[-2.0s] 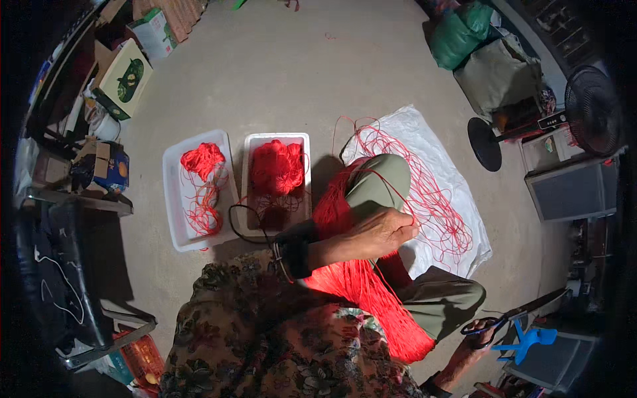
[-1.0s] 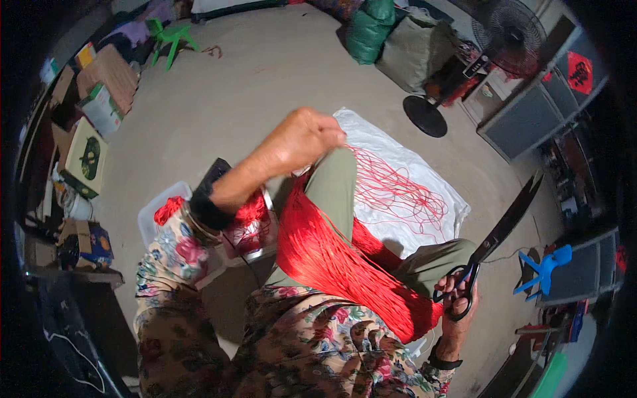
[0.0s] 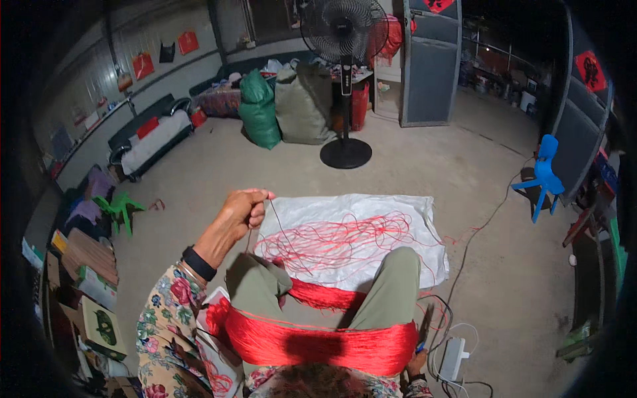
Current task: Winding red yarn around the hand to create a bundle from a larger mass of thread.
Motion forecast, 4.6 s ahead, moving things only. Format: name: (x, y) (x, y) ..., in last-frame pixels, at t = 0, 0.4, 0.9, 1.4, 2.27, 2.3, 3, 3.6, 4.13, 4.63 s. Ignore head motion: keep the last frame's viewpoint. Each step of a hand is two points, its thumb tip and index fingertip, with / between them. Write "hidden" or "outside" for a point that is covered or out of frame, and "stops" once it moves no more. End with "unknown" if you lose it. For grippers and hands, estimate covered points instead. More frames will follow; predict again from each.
loose red yarn strand: (272, 203) (270, 194) (263, 199) (257, 199) (273, 217) (276, 216) (332, 175) (206, 244) (205, 179) (238, 225)
left hand: (265, 192)/(271, 198) (261, 187)/(266, 191) (255, 193)/(260, 196) (253, 189)/(261, 194) (200, 170)/(204, 171) (200, 171)/(203, 172) (321, 156)/(338, 164) (182, 242)/(184, 249) (187, 179)/(192, 183) unknown
right hand: (411, 347)/(416, 350) (407, 357)/(408, 357) (403, 353)/(404, 356) (436, 281)/(433, 288) (488, 255)/(487, 262) (507, 249)/(506, 255) (336, 118)/(328, 125) (413, 177)/(413, 180) (344, 214)/(342, 220) (423, 337)/(419, 337)

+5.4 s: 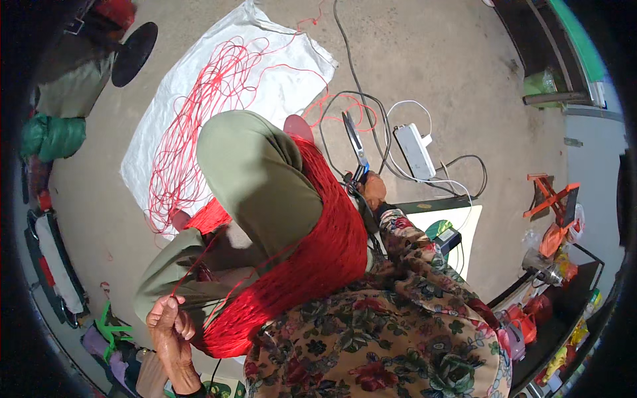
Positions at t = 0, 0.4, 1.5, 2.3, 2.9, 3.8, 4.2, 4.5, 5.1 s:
large black scissors: (359, 156) (359, 155) (288, 219) (191, 315) (191, 332) (338, 138) (383, 162) (374, 170) hidden
loose red yarn strand: (177, 290) (170, 292) (125, 290) (125, 305) (139, 326) (160, 316) (202, 303) (194, 302) (143, 339)
left hand: (166, 301)/(176, 304) (163, 300)/(174, 304) (121, 295)/(131, 291) (128, 313)/(141, 314) (143, 333)/(158, 334) (168, 322)/(175, 324) (212, 311)/(213, 313) (198, 309)/(203, 310) (126, 349)/(135, 341)
right hand: (358, 185)/(364, 178) (355, 186)/(367, 178) (366, 311)/(323, 241) (281, 369)/(256, 329) (270, 384)/(259, 352) (357, 192)/(362, 178) (378, 179)/(381, 184) (367, 184)/(374, 190) (365, 188)/(370, 186)

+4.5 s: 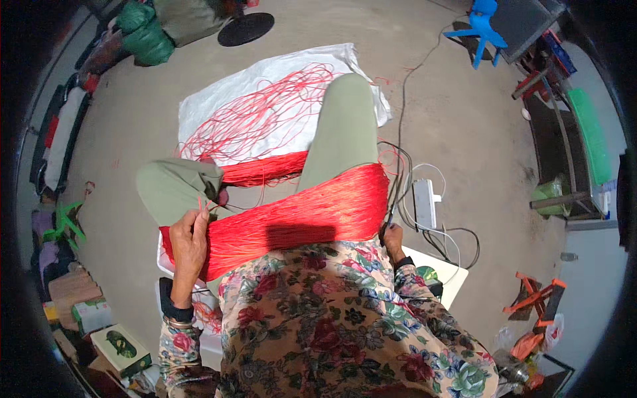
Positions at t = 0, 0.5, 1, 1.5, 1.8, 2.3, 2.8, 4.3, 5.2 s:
loose red yarn strand: (204, 206) (144, 178) (89, 134) (98, 144) (69, 167) (70, 154) (94, 167) (158, 167) (202, 81)
left hand: (204, 213)/(203, 221) (118, 168)/(131, 174) (46, 139)/(60, 135) (54, 146)/(72, 144) (52, 163)/(69, 162) (59, 171)/(84, 170) (54, 290)/(59, 275) (144, 339)/(146, 335) (187, 94)/(194, 101)
right hand: (380, 221)/(383, 230) (377, 224)/(380, 225) (378, 226)/(381, 230) (372, 215)/(373, 220) (401, 190)/(399, 195) (209, 112)/(204, 77) (174, 71)/(180, 89) (184, 20)/(181, 33) (223, 12)/(214, 30)

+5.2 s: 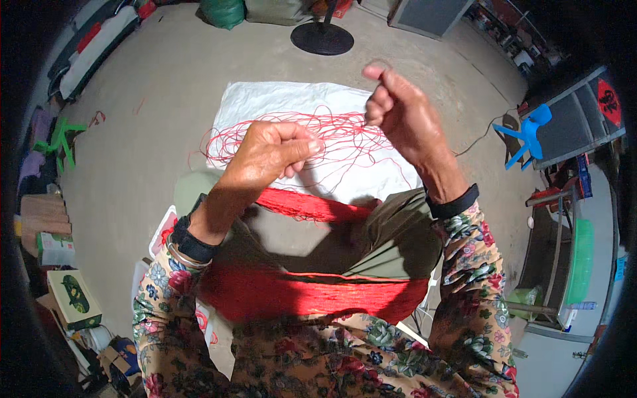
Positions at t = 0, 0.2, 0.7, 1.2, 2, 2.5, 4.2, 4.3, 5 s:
loose red yarn strand: (333, 137) (329, 140) (331, 128) (360, 123) (396, 153) (383, 178) (392, 265) (395, 279) (420, 330)
left hand: (316, 146)/(315, 152) (308, 148)/(305, 155) (329, 135)/(321, 145) (348, 143)/(345, 146) (389, 193)/(378, 194) (367, 219)/(361, 217) (364, 228)/(371, 217) (370, 216)/(376, 203) (432, 294)/(443, 284)
right hand: (389, 76)/(363, 81) (378, 130)/(381, 135) (333, 127)/(328, 141) (376, 115)/(349, 117) (423, 141)/(377, 132) (419, 167)/(372, 145) (360, 288)/(364, 279) (355, 306)/(359, 299) (360, 315)/(375, 308)

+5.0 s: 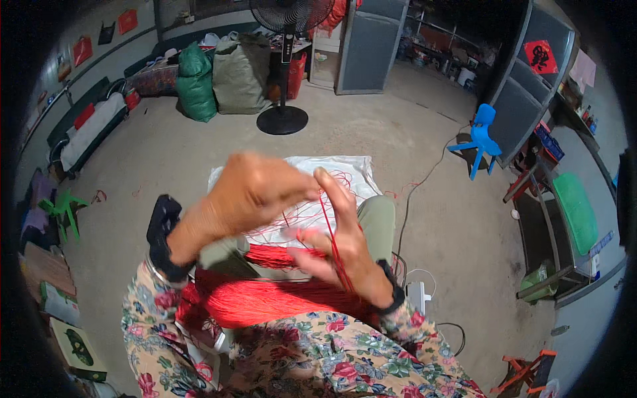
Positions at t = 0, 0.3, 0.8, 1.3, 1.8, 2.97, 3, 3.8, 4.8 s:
loose red yarn strand: (333, 244) (405, 217) (364, 265) (345, 247) (368, 208) (407, 256) (411, 235) (384, 225) (347, 259)
left hand: (307, 196)/(310, 189) (344, 263)/(350, 259) (310, 159)/(313, 159) (319, 225)/(325, 221) (353, 311)/(353, 305) (332, 252)/(338, 247) (339, 278)/(345, 272) (351, 293)/(345, 290) (312, 229)/(321, 221)
right hand: (299, 252)/(295, 229) (389, 221)/(378, 185) (310, 295)/(306, 277) (318, 232)/(319, 217) (346, 175)/(350, 163) (347, 242)/(344, 228) (360, 211)/(356, 193) (335, 190)/(341, 184) (305, 258)/(312, 246)

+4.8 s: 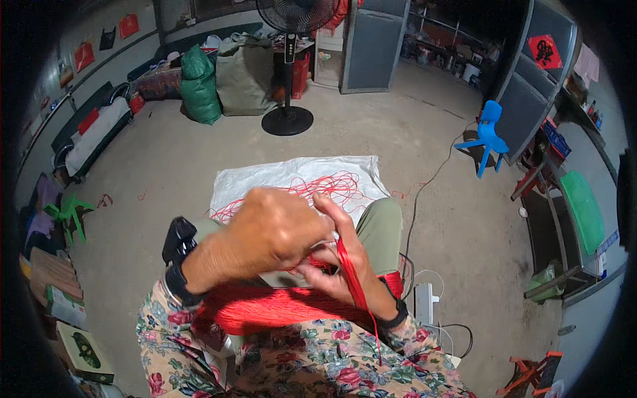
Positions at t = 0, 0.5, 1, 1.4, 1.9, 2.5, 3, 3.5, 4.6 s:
loose red yarn strand: (349, 269) (386, 241) (362, 291) (357, 244) (357, 290) (365, 289) (365, 282) (368, 277) (358, 268)
left hand: (313, 239)/(321, 230) (358, 313)/(358, 308) (309, 206)/(312, 196) (361, 304)/(355, 299) (302, 204)/(300, 203) (290, 215)/(289, 210) (281, 211)/(280, 206) (282, 216)/(282, 212) (299, 217)/(306, 210)
right hand: (307, 267)/(313, 255) (339, 213)/(345, 211) (307, 289)/(320, 285) (327, 220)/(334, 216) (298, 292)/(305, 287) (302, 315)/(306, 306) (304, 300)/(307, 294) (308, 295)/(308, 290) (289, 289)/(288, 279)

